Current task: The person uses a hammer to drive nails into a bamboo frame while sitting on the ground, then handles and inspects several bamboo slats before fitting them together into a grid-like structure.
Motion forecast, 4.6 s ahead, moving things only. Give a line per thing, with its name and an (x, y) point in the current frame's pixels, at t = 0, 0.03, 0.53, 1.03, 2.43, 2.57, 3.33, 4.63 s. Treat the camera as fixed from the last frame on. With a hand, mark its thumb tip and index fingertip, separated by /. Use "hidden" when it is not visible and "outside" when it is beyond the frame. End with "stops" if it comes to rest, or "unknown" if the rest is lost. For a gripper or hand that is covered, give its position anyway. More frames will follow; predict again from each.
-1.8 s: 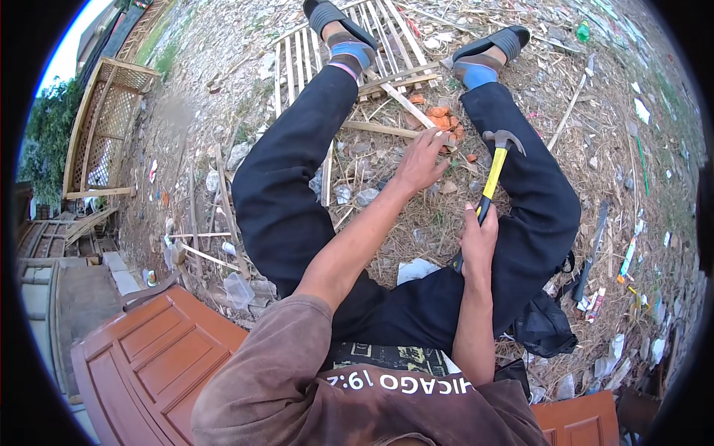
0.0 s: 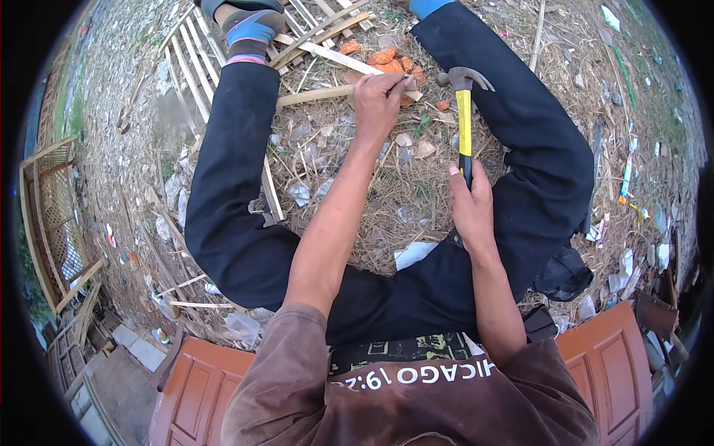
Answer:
yellow-handled claw hammer: (464, 127) (464, 126) (469, 125) (467, 125) (446, 129) (446, 127) (448, 125) (442, 123)
tan bamboo slat: (329, 93) (331, 92) (288, 103) (284, 111) (298, 109) stops
left hand: (409, 82)/(406, 78) (408, 83)/(406, 78) (416, 86)/(412, 82) (422, 84)/(420, 79) (409, 85)/(406, 81) stops
right hand: (451, 170)/(454, 178) (451, 170)/(454, 179) (453, 166)/(457, 172) (454, 167)/(459, 172) (439, 169)/(441, 171) (439, 170)/(441, 171) (439, 167)/(442, 166) (441, 167)/(447, 165)

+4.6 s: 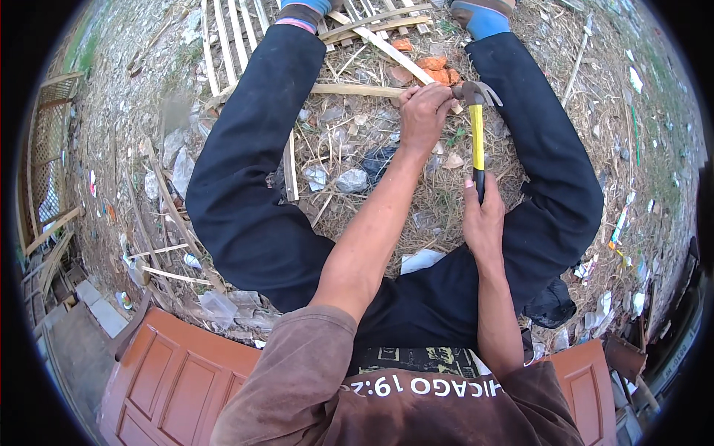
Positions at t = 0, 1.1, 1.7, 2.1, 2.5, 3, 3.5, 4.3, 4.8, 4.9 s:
yellow-handled claw hammer: (477, 139) (498, 150) (494, 145) (493, 144) (490, 144) (483, 146) (481, 145) (468, 137) (481, 136) (470, 139)

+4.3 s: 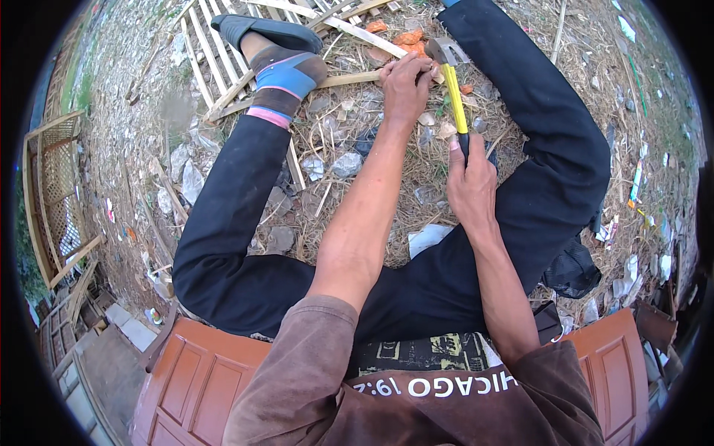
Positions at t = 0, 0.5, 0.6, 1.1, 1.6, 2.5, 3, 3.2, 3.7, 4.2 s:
yellow-handled claw hammer: (456, 101) (469, 98) (459, 103) (483, 100) (482, 100) (461, 94) (457, 96) (480, 73) (486, 70) (462, 92)
left hand: (431, 71)/(428, 67) (436, 72)/(429, 68) (435, 73)/(427, 69) (425, 74)/(425, 62) (423, 71)/(423, 61) (411, 66)/(410, 39) (411, 63)/(407, 38) stops
right hand: (454, 142)/(462, 143) (456, 138)/(465, 141) (456, 137)/(465, 142) (474, 137)/(477, 143) (472, 138)/(475, 147) (461, 137)/(467, 140) (464, 133)/(474, 137) (474, 120)/(483, 124) (471, 122)/(483, 127) (469, 131)/(482, 133)

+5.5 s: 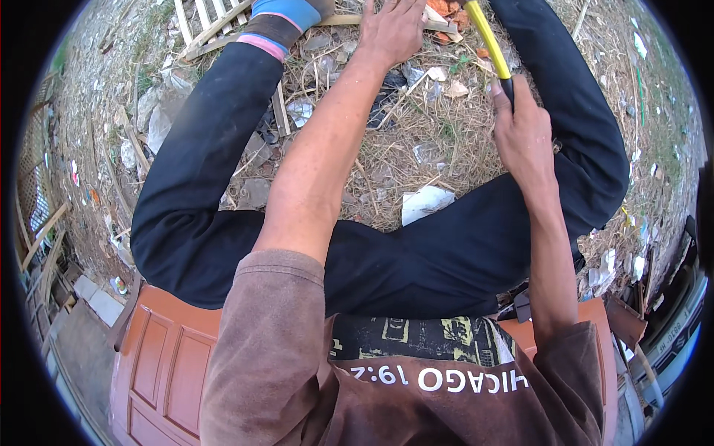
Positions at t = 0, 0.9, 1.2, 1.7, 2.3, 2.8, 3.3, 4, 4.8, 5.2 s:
yellow-handled claw hammer: (491, 42) (511, 30) (500, 35) (480, 40) (508, 39) (525, 35) (515, 54) (508, 55) (500, 55) (506, 50)
left hand: (420, 18)/outside (419, 18)/outside (420, 17)/outside (417, 20)/outside (417, 16)/outside (452, 31)/(456, 15) (451, 28)/(444, 21) (452, 24)/(442, 20) (443, 25)/(438, 19) (446, 28)/(442, 23)
right hand: (495, 85)/(508, 91) (505, 77)/(520, 83) (508, 82)/(521, 86) (505, 84)/(521, 86) (514, 84)/(524, 90) (507, 68)/(503, 83) (499, 89)/(497, 105) (493, 90)/(490, 106) (491, 91)/(492, 105) (489, 88)/(496, 92)

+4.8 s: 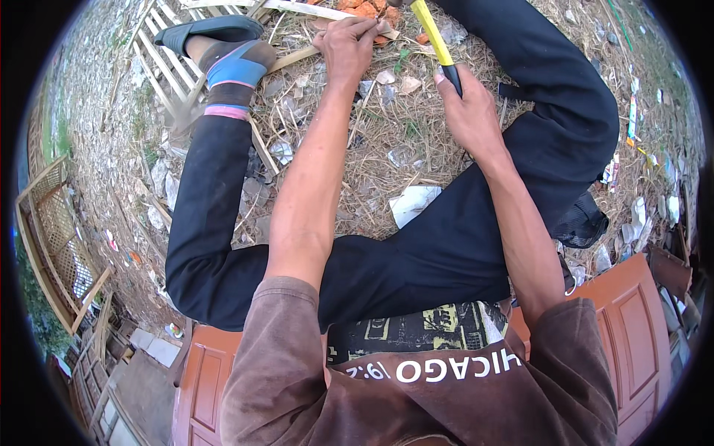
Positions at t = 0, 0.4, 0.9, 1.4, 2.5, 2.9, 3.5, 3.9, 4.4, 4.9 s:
yellow-handled claw hammer: (434, 36) (431, 29) (416, 42) (422, 31) (431, 29) (409, 46) (431, 19) (437, 20) (455, 40) (441, 52)
left hand: (381, 27)/(375, 23) (384, 28)/(380, 25) (383, 29)/(380, 26) (386, 29)/(379, 25) (393, 29)/(380, 26) (391, 27)/(380, 26) (392, 26)/(382, 26) (393, 26)/(382, 26) (372, 37)/(361, 17) (355, 39)/(355, 23)
right hand: (438, 76)/(448, 88) (429, 74)/(440, 75) (430, 78)/(442, 81) (427, 80)/(438, 79) (429, 74)/(441, 78) (427, 78)/(440, 77) (432, 68)/(446, 71) (433, 73)/(445, 71) (457, 82)/(467, 89) (444, 91)/(457, 104)

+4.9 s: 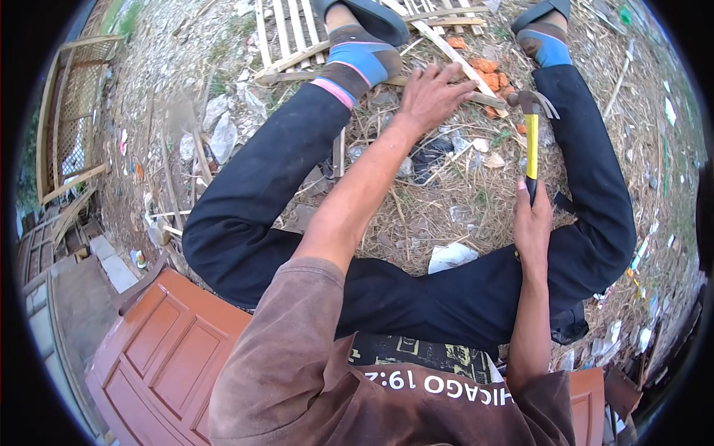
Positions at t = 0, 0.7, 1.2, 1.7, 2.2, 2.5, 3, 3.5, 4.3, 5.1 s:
yellow-handled claw hammer: (532, 148) (533, 151) (521, 133) (537, 121) (541, 149) (532, 149) (530, 151) (524, 146) (539, 100) (527, 142)
right hand: (520, 181)/(522, 194) (522, 184)/(523, 193) (519, 171)/(524, 175) (533, 158)/(537, 160) (530, 184)/(530, 190) (523, 183)/(524, 192) (521, 184)/(521, 192) (517, 181)/(521, 185) (534, 146)/(537, 154) (519, 174)/(521, 180)

